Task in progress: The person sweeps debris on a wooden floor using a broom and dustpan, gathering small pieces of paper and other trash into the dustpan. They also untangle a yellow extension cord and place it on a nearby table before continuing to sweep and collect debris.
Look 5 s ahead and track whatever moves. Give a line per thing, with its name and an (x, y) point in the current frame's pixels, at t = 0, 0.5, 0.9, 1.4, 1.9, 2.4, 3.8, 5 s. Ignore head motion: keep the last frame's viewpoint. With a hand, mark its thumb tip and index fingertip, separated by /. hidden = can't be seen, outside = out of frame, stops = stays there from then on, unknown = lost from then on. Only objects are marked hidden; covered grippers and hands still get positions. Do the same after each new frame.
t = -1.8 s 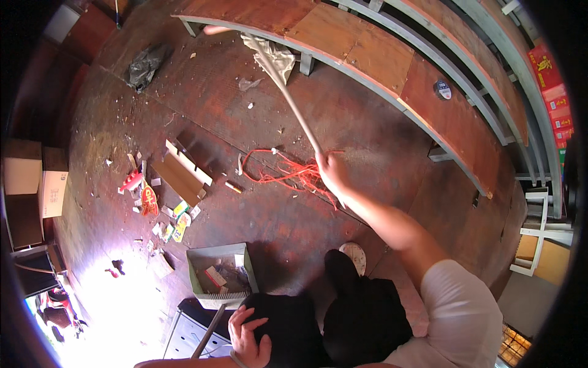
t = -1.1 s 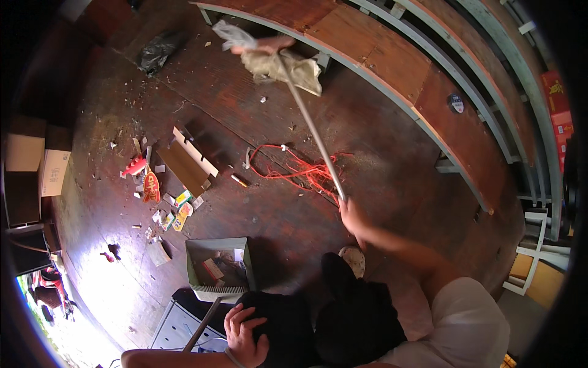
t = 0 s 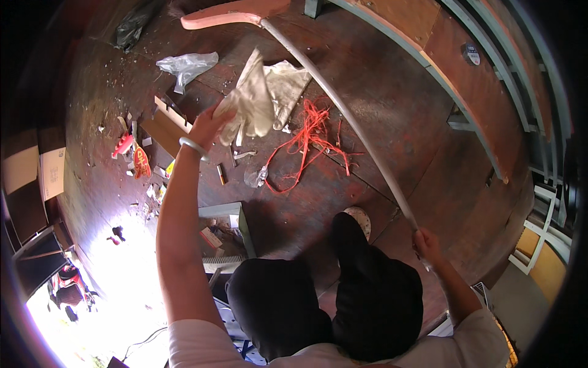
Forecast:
pink broom with long metal handle: (322, 85) (328, 100) (338, 96) (552, 270) hidden (33, 88) hidden hidden
pair of off-white work gloves: (254, 99) (272, 93) (190, 126) (72, 248) (77, 333) (70, 320) hidden hidden
tangled red-orange string: (308, 140) (308, 140) (308, 140) (308, 140) (94, 201) (163, 80) hidden hidden
left hand: (235, 113)/(235, 105) (263, 85)/(249, 89) (180, 146)/(169, 149) (70, 282)/(81, 279) (83, 360)/(91, 351) (70, 343)/(78, 335) unknown
right hand: (416, 234)/(414, 243) (418, 244)/(416, 253) (472, 306)/(468, 312) unknown

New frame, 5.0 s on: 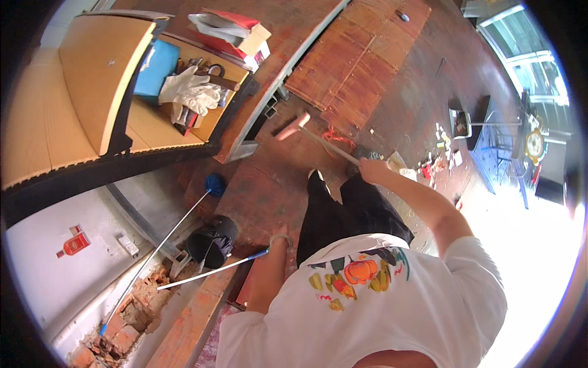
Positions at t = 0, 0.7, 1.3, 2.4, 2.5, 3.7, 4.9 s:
pink broom with long metal handle: (326, 144) (413, 201) (452, 210) (409, 174) (407, 172) (420, 182) (409, 163)
black plastic bag: (369, 155) (369, 155) (369, 155) (379, 190) (380, 189) (399, 190) (403, 182)
tangled red-orange string: (337, 138) (402, 145) (452, 153) (412, 146) stops
left hand: (286, 224)/(280, 222) (308, 220)/(306, 221) (361, 193)/(357, 192) (372, 185)/(370, 185) (373, 186)/(371, 186) (388, 208)/(385, 208) (393, 202)/(390, 202)
right hand: (364, 169)/(367, 165) (427, 242)/(427, 239) (442, 262)/(435, 259) (423, 219)/(424, 218) (421, 214)/(421, 214) (451, 231)/(452, 232) (429, 212)/(429, 216)

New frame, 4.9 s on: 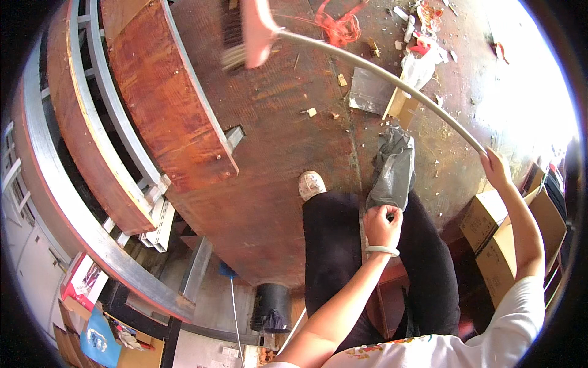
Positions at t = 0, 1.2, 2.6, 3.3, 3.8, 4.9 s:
pink broom with long metal handle: (377, 71) (245, 77) (239, 102) (451, 100) (491, 181) (152, 218)
black plastic bag: (392, 170) (384, 162) (367, 173) (335, 264) outside outside
tangled red-orange string: (340, 26) (205, 57) hidden (340, 109) (370, 226) hidden
left hand: (398, 209)/(393, 212) (401, 203)/(395, 204) (393, 211)/(389, 214) (347, 236)/(342, 238) (260, 311)/(257, 308) (240, 345)/(241, 342)
right hand: (483, 154)/(486, 158) (302, 75)/(318, 75) (288, 91)/(300, 85) (541, 248)/(540, 247) (507, 309)/(498, 316) (293, 305)/(298, 291)

